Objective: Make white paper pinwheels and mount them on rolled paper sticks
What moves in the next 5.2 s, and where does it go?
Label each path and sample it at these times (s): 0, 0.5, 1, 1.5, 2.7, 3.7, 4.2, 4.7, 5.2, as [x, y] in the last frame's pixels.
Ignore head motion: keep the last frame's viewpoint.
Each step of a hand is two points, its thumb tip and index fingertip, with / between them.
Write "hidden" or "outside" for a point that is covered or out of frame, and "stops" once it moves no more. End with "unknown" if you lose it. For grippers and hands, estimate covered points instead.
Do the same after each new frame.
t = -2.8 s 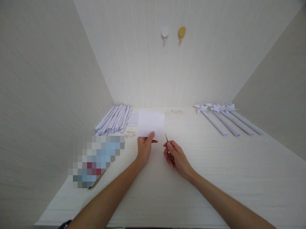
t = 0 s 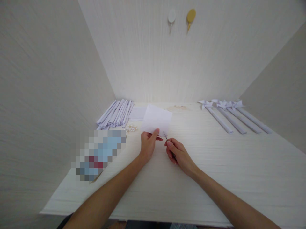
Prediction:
left hand: [160, 129]/[160, 134] [160, 129]/[161, 133] [160, 129]/[161, 134] [160, 129]/[161, 133] [161, 129]/[161, 134] [160, 129]/[162, 136] [161, 130]/[162, 139] stops

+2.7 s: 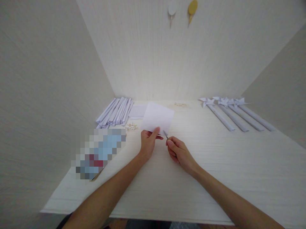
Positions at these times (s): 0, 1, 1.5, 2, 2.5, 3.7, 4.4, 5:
white paper square: [159, 118] [158, 118] [159, 119] [161, 121] [162, 121] [163, 122] [164, 122] [165, 123]
left hand: [161, 127]/[161, 132] [161, 127]/[162, 134] [162, 129]/[163, 137] [163, 130]/[164, 139] [164, 130]/[164, 139] [165, 131]/[165, 140] [166, 132]/[165, 139] [166, 134]/[165, 141]

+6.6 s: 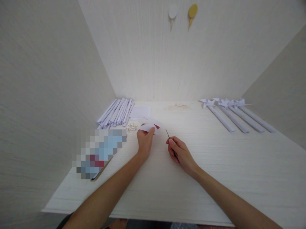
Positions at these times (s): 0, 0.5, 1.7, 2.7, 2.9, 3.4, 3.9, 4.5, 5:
white paper square: [150, 124] [164, 123] [173, 124] [156, 118] [158, 119] stops
small metal thread snips: [171, 142] [182, 139] [181, 139] [171, 144] stops
left hand: [154, 127]/[155, 127] [158, 127]/[157, 131] [146, 123]/[153, 128] [158, 126]/[160, 132] [159, 127]/[162, 132] stops
right hand: [168, 139]/[167, 144] [180, 133]/[177, 136] [180, 134]/[174, 136] [168, 140]/[165, 145] [168, 140]/[165, 146] [167, 140]/[166, 146] stops

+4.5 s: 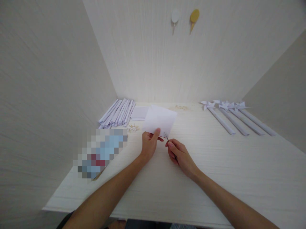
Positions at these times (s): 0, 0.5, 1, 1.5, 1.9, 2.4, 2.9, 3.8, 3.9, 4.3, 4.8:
left hand: [161, 128]/[163, 134] [162, 128]/[162, 134] [162, 128]/[162, 135] [161, 128]/[162, 135] [163, 128]/[164, 138] [162, 129]/[162, 142] [165, 131]/[163, 143] stops

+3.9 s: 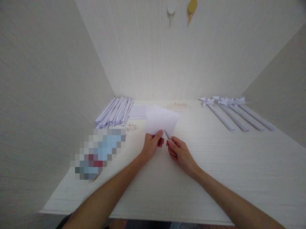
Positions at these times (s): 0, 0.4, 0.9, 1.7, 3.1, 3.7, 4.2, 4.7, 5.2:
small metal thread snips: [170, 141] [170, 141] [170, 140] [171, 139] [171, 139] [178, 137] stops
right hand: [167, 140]/[169, 147] [167, 140]/[169, 147] [167, 139]/[169, 146] [168, 139]/[168, 146] [168, 139]/[168, 145] [170, 136]/[171, 140] [170, 137]/[171, 142] stops

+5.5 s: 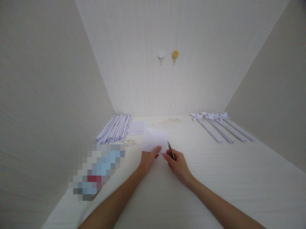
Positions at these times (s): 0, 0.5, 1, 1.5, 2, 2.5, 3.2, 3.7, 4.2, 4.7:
white paper square: [155, 141] [157, 141] [158, 142] [155, 141] [148, 140] [148, 140] [148, 140] [149, 140] [149, 140] [151, 140]
small metal thread snips: [171, 151] [172, 151] [172, 151] [170, 151] [164, 155] [164, 154] [164, 154] [164, 154] [166, 153] [173, 150]
left hand: [161, 146]/[157, 152] [163, 149]/[159, 153] [163, 149]/[159, 154] [161, 147]/[159, 151] [155, 142]/[156, 143] [156, 143]/[157, 144] [157, 143]/[158, 144] [157, 143]/[158, 144] [158, 144]/[158, 144] [160, 144]/[158, 144]
right hand: [163, 153]/[166, 157] [163, 153]/[168, 159] [164, 151]/[169, 158] [166, 149]/[166, 155] [162, 154]/[160, 159] [162, 153]/[161, 158] [163, 152]/[161, 158] [163, 152]/[162, 158] [165, 151]/[162, 159] [166, 148]/[167, 152]

